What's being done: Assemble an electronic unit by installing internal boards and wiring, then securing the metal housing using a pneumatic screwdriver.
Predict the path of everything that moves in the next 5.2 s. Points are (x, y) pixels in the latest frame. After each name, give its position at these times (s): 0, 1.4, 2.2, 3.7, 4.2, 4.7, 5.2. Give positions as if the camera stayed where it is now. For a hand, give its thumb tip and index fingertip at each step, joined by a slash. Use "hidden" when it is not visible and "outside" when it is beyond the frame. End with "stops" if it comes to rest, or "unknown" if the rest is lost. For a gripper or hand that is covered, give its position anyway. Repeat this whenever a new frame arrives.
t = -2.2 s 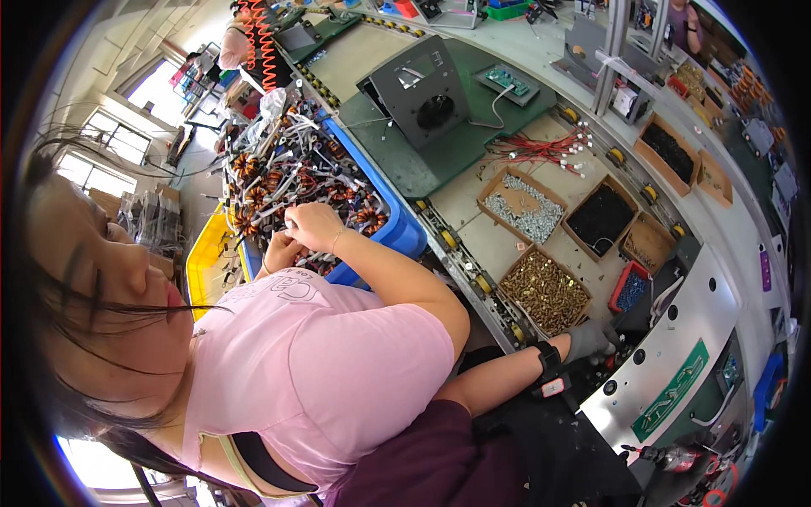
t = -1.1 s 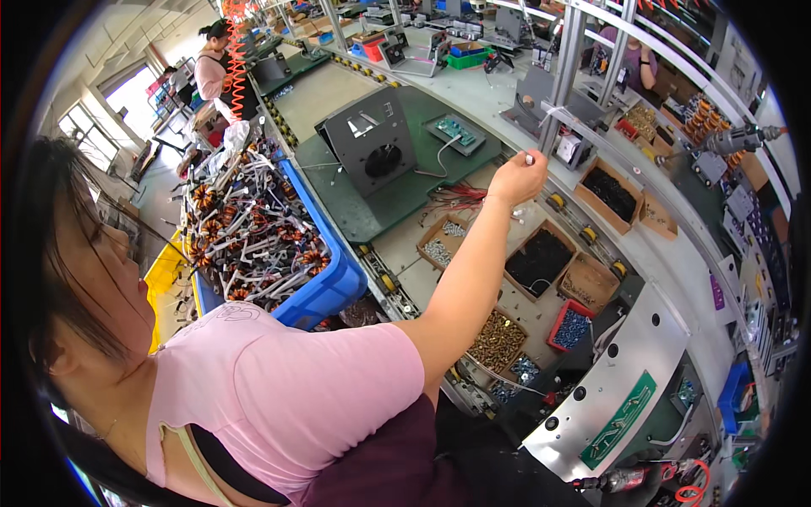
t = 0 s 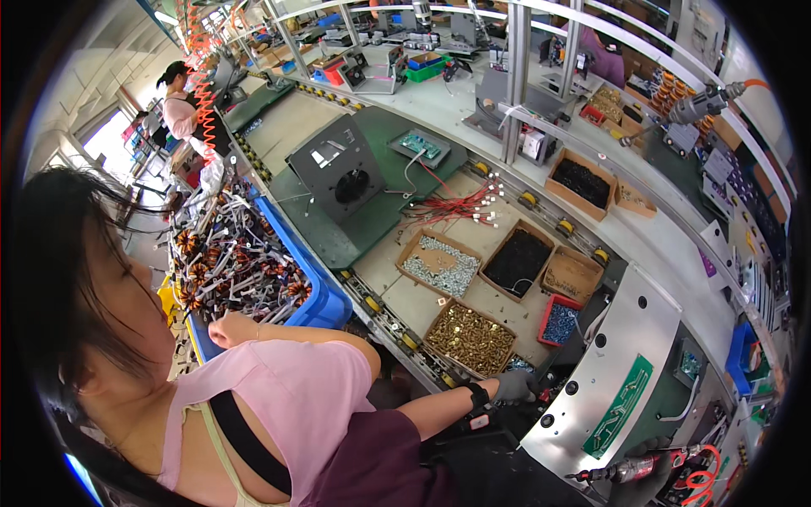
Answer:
red pneumatic screwdriver: (630, 470) (667, 383) (663, 373) hidden hidden hidden hidden
metal housing with silver base: (602, 374) (602, 374) (602, 374) (602, 374) (602, 374) (602, 374) (665, 433)
left hand: (533, 400)/(536, 395) (571, 389)/(560, 392) (572, 388)/(560, 393) (566, 358)/(569, 353) (607, 421)/(606, 432) (618, 437)/(619, 426) (620, 454)/(626, 446)
right hand: (666, 455)/(661, 441) (651, 379)/(665, 356) (641, 365)/(658, 347) outside unknown

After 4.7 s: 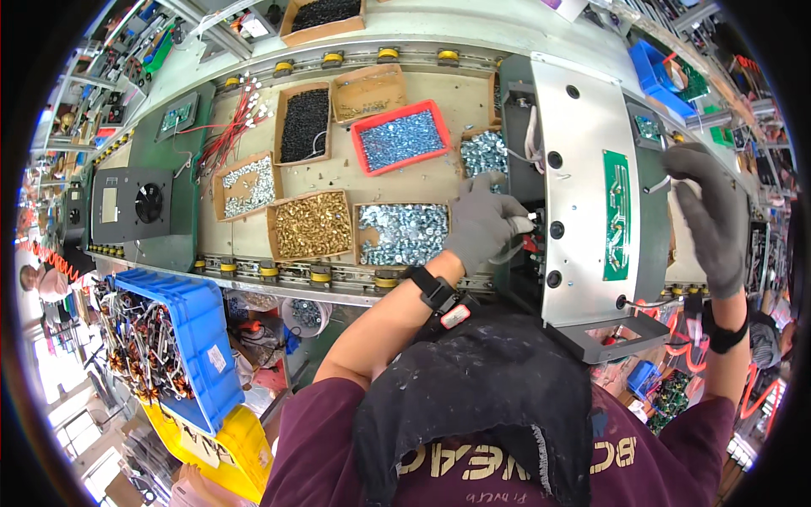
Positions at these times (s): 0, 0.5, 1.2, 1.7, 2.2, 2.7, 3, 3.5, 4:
metal housing with silver base: (583, 196) (581, 195) (579, 174) (581, 171) (580, 168) (577, 165) (573, 168) stops
red and black wire with white plug: hidden hidden hidden (582, 80) (587, 86) (561, 32) hidden hidden hidden
left hand: (526, 225)/(519, 211) (547, 242)/(550, 229) (497, 188)/(505, 181) (544, 69)/(544, 72) (583, 82)/(581, 99) (560, 18)/(571, 18) (547, 108)/(553, 106) (565, 89)/(583, 94) (557, 95)/(575, 114)
right hand: (686, 192)/(676, 163) (614, 171)/(600, 162) (629, 144)/(627, 139) (594, 193)/(602, 143) (591, 192)/(597, 149) (589, 190)/(596, 147) (589, 192)/(595, 145) (587, 190)/(592, 145) (587, 200)/(591, 148)

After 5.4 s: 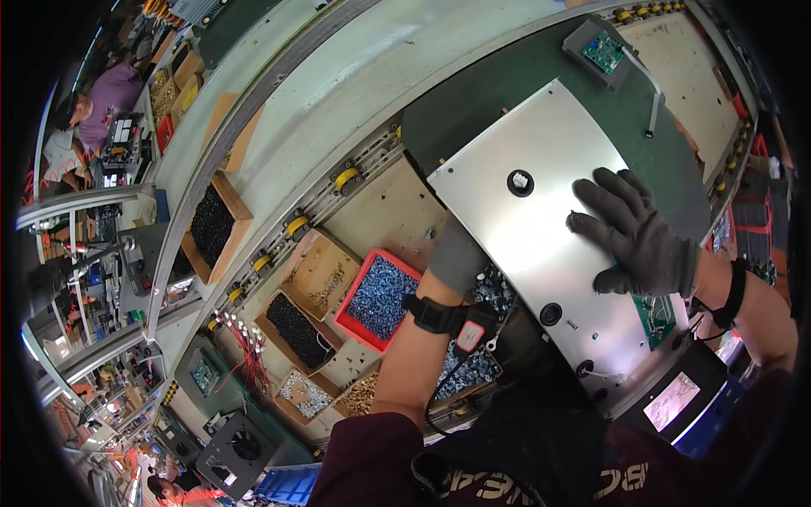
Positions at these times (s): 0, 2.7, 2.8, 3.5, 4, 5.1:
metal housing with silver base: (558, 241) (724, 188) stops
dark gray housing with fan: (234, 452) (234, 452) (234, 452) (234, 452) (234, 452) (244, 425)
green conveyor pallet: (228, 406) (228, 406) (231, 410) (239, 423) (242, 428) (235, 393)
left hand: (511, 214)/(513, 189) (294, 428)/(297, 437) (296, 428)/(300, 436) (312, 428)/(295, 440) (299, 436)/(290, 441) (249, 460)/(251, 456)
right hand: (598, 289)/(578, 217) (561, 314)/(557, 297) (558, 296)/(555, 280) (551, 217)/(532, 207) (554, 217)/(544, 212) (394, 294)/(384, 283)

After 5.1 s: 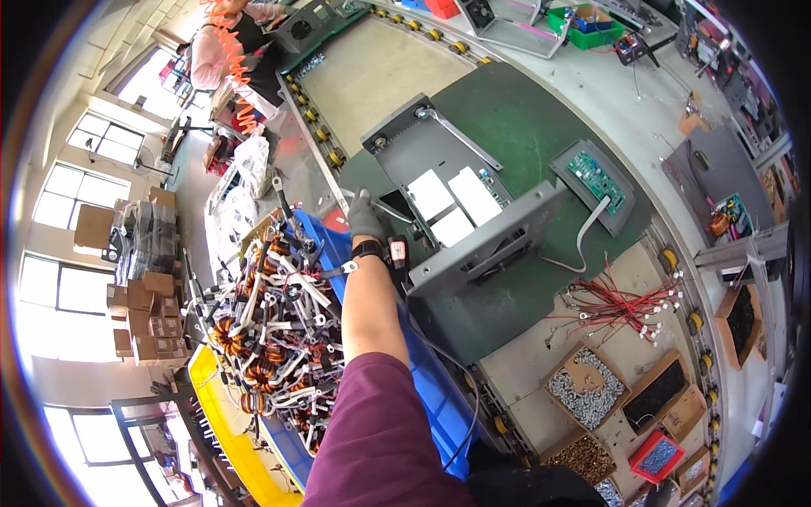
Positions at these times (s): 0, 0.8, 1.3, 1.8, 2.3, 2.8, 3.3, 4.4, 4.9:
dark gray housing with fan: (463, 209) (500, 279) (588, 429) (616, 475) outside stops
green conveyor pallet: (520, 203) (558, 260) (624, 382) (657, 440) (671, 470) stops
red and black wire with white plug: hidden hidden hidden hidden hidden hidden (670, 417) (642, 502) outside
left hand: (364, 188)/(367, 187) (428, 221)/(440, 215) (547, 391)/(547, 363) outside/(622, 495) (596, 359)/(585, 353) (614, 334)/(603, 325) (658, 432)/(657, 422) outside outside/(601, 503)
right hand: (664, 470)/(670, 463) (603, 493)/(610, 488) (632, 500)/(634, 496) outside outside outside outside outside outside

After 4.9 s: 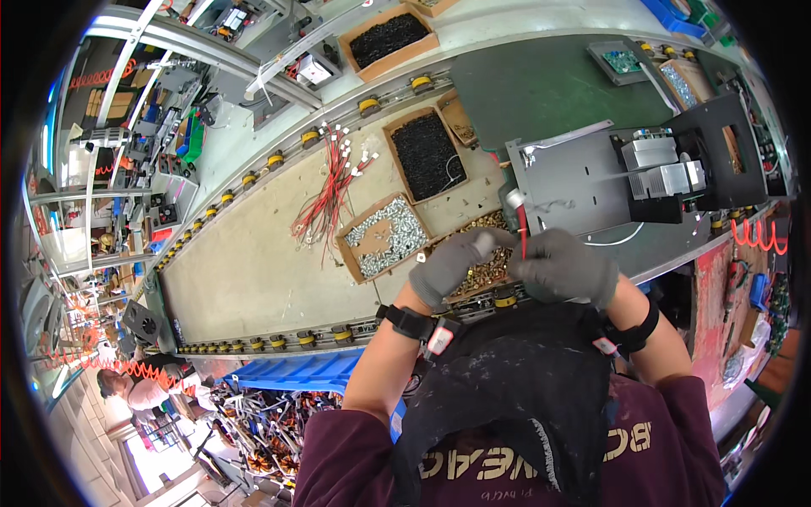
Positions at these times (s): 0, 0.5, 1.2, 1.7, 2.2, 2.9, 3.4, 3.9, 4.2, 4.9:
red and black wire with white plug: (521, 228) (438, 245) (511, 194) (504, 205) hidden hidden hidden hidden (501, 183) (501, 183)
copper toroidal coil with white leads: hidden hidden hidden hidden hidden (292, 475) outside (301, 431) (351, 294) (485, 145)
left hand: (494, 240)/(506, 248) (323, 145)/(335, 136) (487, 212)/(491, 203) (499, 226)/(491, 216) (384, 296)/(360, 286) (309, 480)/(299, 473) outside/(278, 506) (298, 434)/(280, 403) (339, 301)/(325, 253) (481, 131)/(505, 112)
right hand: (515, 266)/(515, 269) (511, 303)/(516, 298) (579, 179)/(562, 168) (573, 182)/(558, 197) (529, 195)/(512, 192) (431, 202)/(422, 192) (353, 308)/(341, 299) (506, 286)/(469, 270) (564, 226)/(552, 206) (556, 236)/(547, 227)

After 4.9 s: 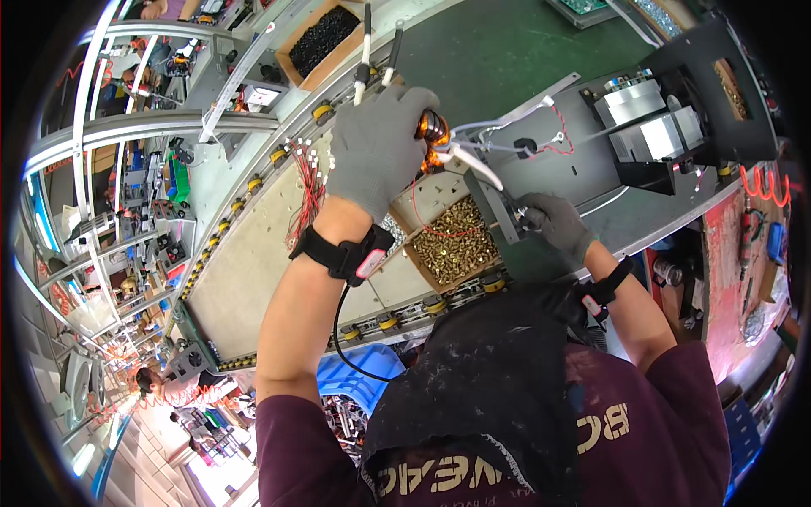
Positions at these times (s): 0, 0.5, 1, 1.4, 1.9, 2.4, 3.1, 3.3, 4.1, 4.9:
dark gray housing with fan: (621, 139) (621, 139) (621, 139) (621, 139) (621, 139) (621, 139) (621, 139) (621, 139) (614, 113) (571, 116)
copper toroidal coil with white leads: (428, 139) (430, 263) (448, 269) (450, 264) (452, 260) (486, 253) (595, 209) (596, 216) (606, 192) (548, 158)
left hand: (408, 136)/(429, 107) (428, 263)/(441, 236) (444, 264)/(454, 238) (444, 262)/(457, 232) (445, 257)/(456, 234) (475, 240)/(486, 236) (603, 200)/(604, 194) (607, 207)/(607, 199) (602, 191)/(599, 164) (390, 229)/(379, 230)
right hand: (534, 213)/(524, 205) (558, 263)/(549, 258) (548, 261)/(543, 255) (547, 256)/(550, 253) (554, 255)/(559, 251) (573, 188)/(561, 171) (599, 268)/(598, 258) (590, 260)/(595, 253) (660, 50)/(656, 41) (743, 154)/(737, 141)

